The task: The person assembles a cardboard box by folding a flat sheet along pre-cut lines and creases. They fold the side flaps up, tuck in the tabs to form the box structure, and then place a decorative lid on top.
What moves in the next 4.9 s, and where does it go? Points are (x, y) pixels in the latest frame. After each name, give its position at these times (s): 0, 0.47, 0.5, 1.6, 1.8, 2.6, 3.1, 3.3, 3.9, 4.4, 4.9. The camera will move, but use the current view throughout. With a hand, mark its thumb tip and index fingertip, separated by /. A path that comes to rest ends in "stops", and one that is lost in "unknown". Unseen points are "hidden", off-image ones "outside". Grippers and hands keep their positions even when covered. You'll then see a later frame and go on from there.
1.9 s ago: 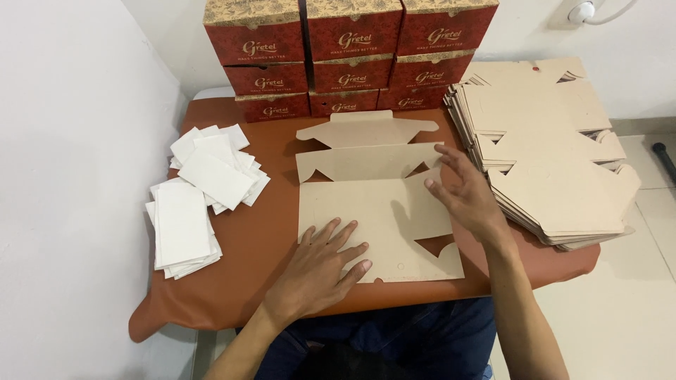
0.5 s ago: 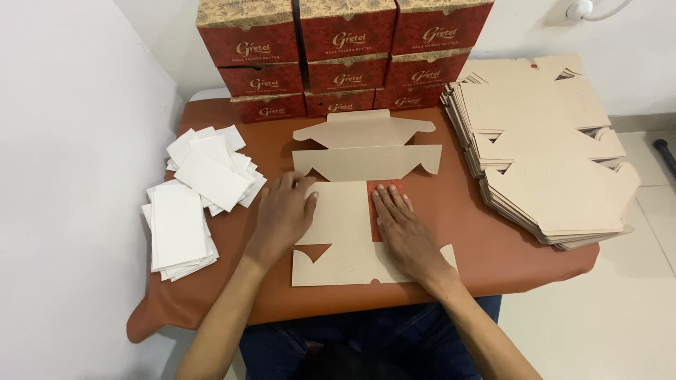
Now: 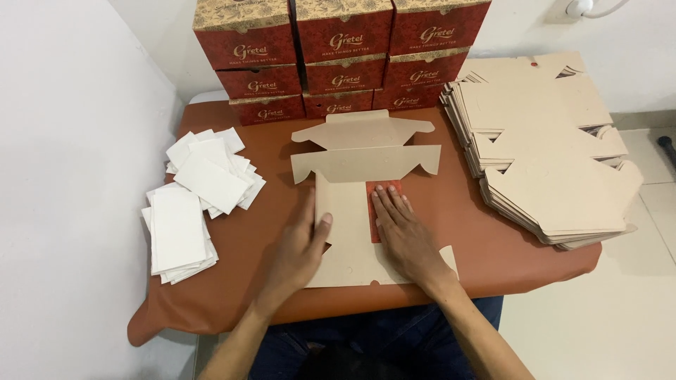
red and gold foldable cardboard box: (360, 205) (369, 202) (369, 202) (363, 204) (362, 206) (389, 167) (394, 169) (392, 172) (381, 168) stops
left hand: (328, 219)/(313, 188) (379, 243)/(359, 207) (379, 243)/(360, 207) (331, 235)/(322, 217) (320, 233)/(316, 215) (342, 150)/(344, 132) (317, 167)/(338, 141) (300, 231)/(332, 218) (351, 203)/(351, 200) (353, 193)/(355, 190) (364, 196)/(370, 191)
right hand: (380, 220)/(373, 196) (380, 225)/(374, 195) (380, 226)/(375, 194) (421, 172)/(426, 163) (418, 165)/(422, 139) (479, 211)/(486, 179) (472, 219)/(497, 173) (414, 210)/(409, 184) (389, 192)/(379, 190) stops

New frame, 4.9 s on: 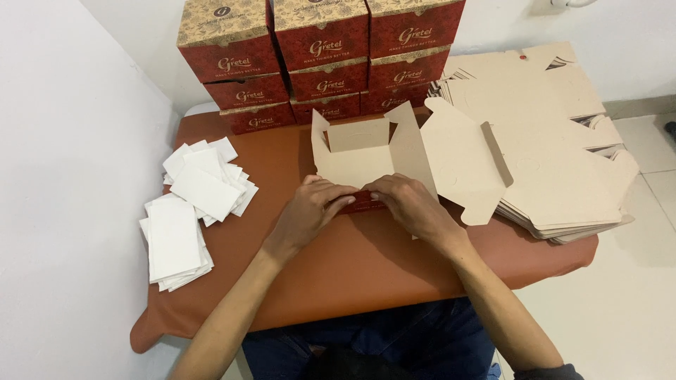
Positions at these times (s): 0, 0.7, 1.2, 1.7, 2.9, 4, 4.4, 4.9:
left hand: (351, 198)/(358, 193) (355, 199)/(360, 194) (356, 199)/(358, 192) (360, 204)/(363, 189) (359, 202)/(362, 181) stops
right hand: (374, 193)/(364, 193) (376, 194)/(364, 181) (438, 203)/(403, 194) (414, 192)/(416, 184) (387, 189)/(387, 186) (382, 201)/(385, 198) (378, 208)/(381, 199) (381, 196)/(376, 200)

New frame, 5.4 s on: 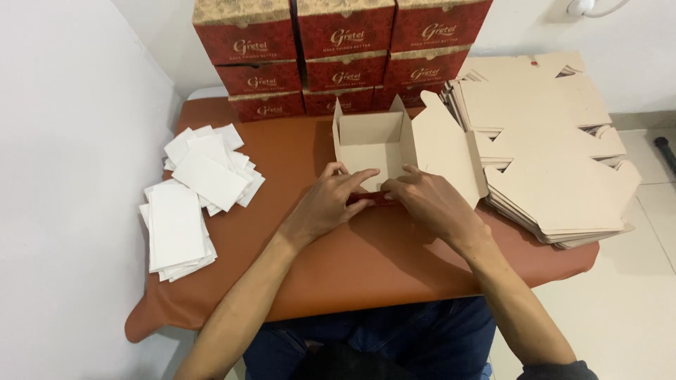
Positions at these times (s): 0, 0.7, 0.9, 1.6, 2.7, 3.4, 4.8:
red and gold foldable cardboard box: (378, 160) (354, 201) (362, 197) (361, 174) (364, 169) stops
left hand: (368, 202)/(378, 173) (287, 156)/(301, 134) (307, 167)/(321, 155) (336, 206)/(344, 201) (348, 198)/(357, 174) (359, 207)/(377, 161) (341, 182)/(369, 165)
right hand: (395, 193)/(391, 194) (411, 208)/(402, 213) (415, 190)/(408, 192) (421, 152)/(397, 168) (397, 185)/(411, 182) (390, 189)/(395, 181) (383, 202)/(385, 192)

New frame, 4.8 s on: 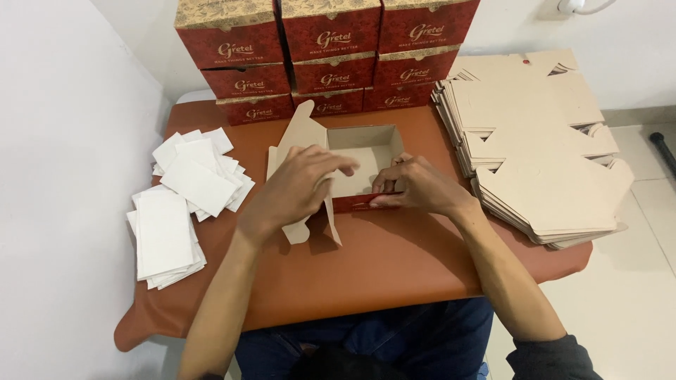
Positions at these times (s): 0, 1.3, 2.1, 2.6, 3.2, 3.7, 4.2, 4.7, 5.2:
red and gold foldable cardboard box: (357, 171) (356, 169) (360, 168) (372, 193) (361, 208) (363, 206) (361, 179) (357, 156) (359, 160)
left hand: (330, 185)/(358, 168) (350, 200)/(355, 189) (356, 206)/(356, 203) (342, 223)/(349, 231) (296, 180)/(331, 155) (300, 160)/(290, 144) (298, 133)/(294, 116) (300, 129)/(292, 122) (310, 148)/(311, 127)
right hand: (373, 204)/(376, 194) (375, 205)/(373, 195) (376, 205)/(375, 195) (393, 152)/(395, 140) (417, 145)/(414, 136) (411, 152)/(414, 133) (416, 119)/(425, 100) (412, 125)/(427, 99) (414, 142)/(407, 100)

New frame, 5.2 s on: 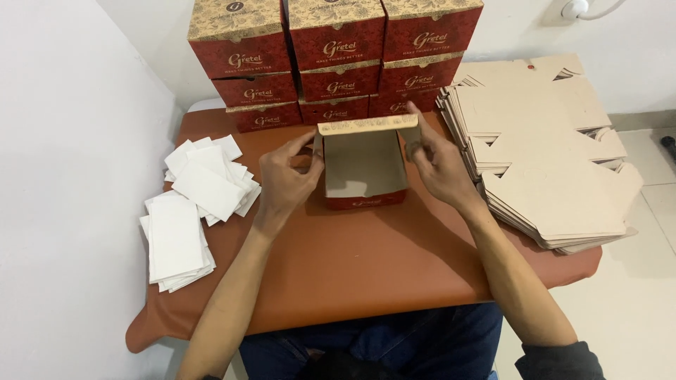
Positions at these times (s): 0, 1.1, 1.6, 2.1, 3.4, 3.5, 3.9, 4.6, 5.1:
red and gold foldable cardboard box: (364, 166) (368, 165) (364, 167) (364, 169) (360, 153) (363, 152) (362, 151) (358, 148) (359, 146)
left hand: (317, 154)/(318, 133) (334, 184)/(328, 152) (343, 189)/(345, 157) (343, 189)/(348, 160) (354, 200)/(348, 178) (350, 196)/(345, 167) (350, 190)/(358, 178) (334, 180)/(347, 174) (334, 185)/(334, 180)
right hand: (419, 147)/(411, 107) (401, 175)/(393, 129) (393, 178)/(390, 135) (389, 187)/(378, 144) (381, 182)/(385, 156) (380, 182)/(387, 160) (377, 187)/(381, 152) (379, 175)/(362, 150) (381, 174)/(363, 149)

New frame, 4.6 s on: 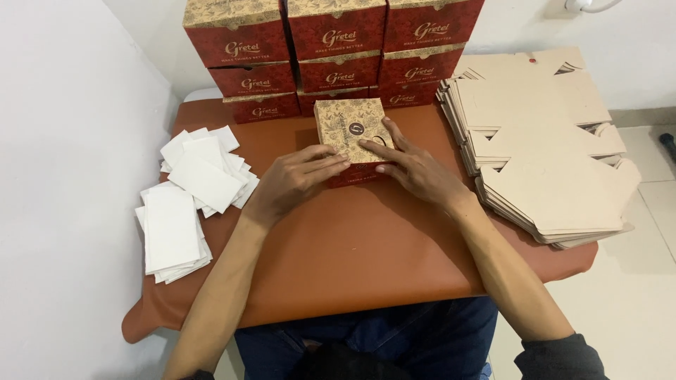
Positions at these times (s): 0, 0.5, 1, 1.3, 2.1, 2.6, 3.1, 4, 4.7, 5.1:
left hand: (332, 173)/(345, 167) (331, 178)/(331, 173) (348, 179)/(335, 176) (347, 168)/(328, 185) (337, 171)/(325, 161) (351, 164)/(335, 178) (343, 170)/(330, 180) (355, 171)/(344, 173) (354, 175)/(341, 168) (341, 181)/(342, 161)
right hand: (377, 168)/(361, 143) (379, 167)/(361, 142) (378, 167)/(360, 143) (379, 168)/(361, 144) (372, 163)/(360, 143) (374, 162)/(361, 143) (373, 161)/(359, 144) (373, 164)/(358, 146) (375, 163)/(359, 147) (386, 156)/(376, 138)

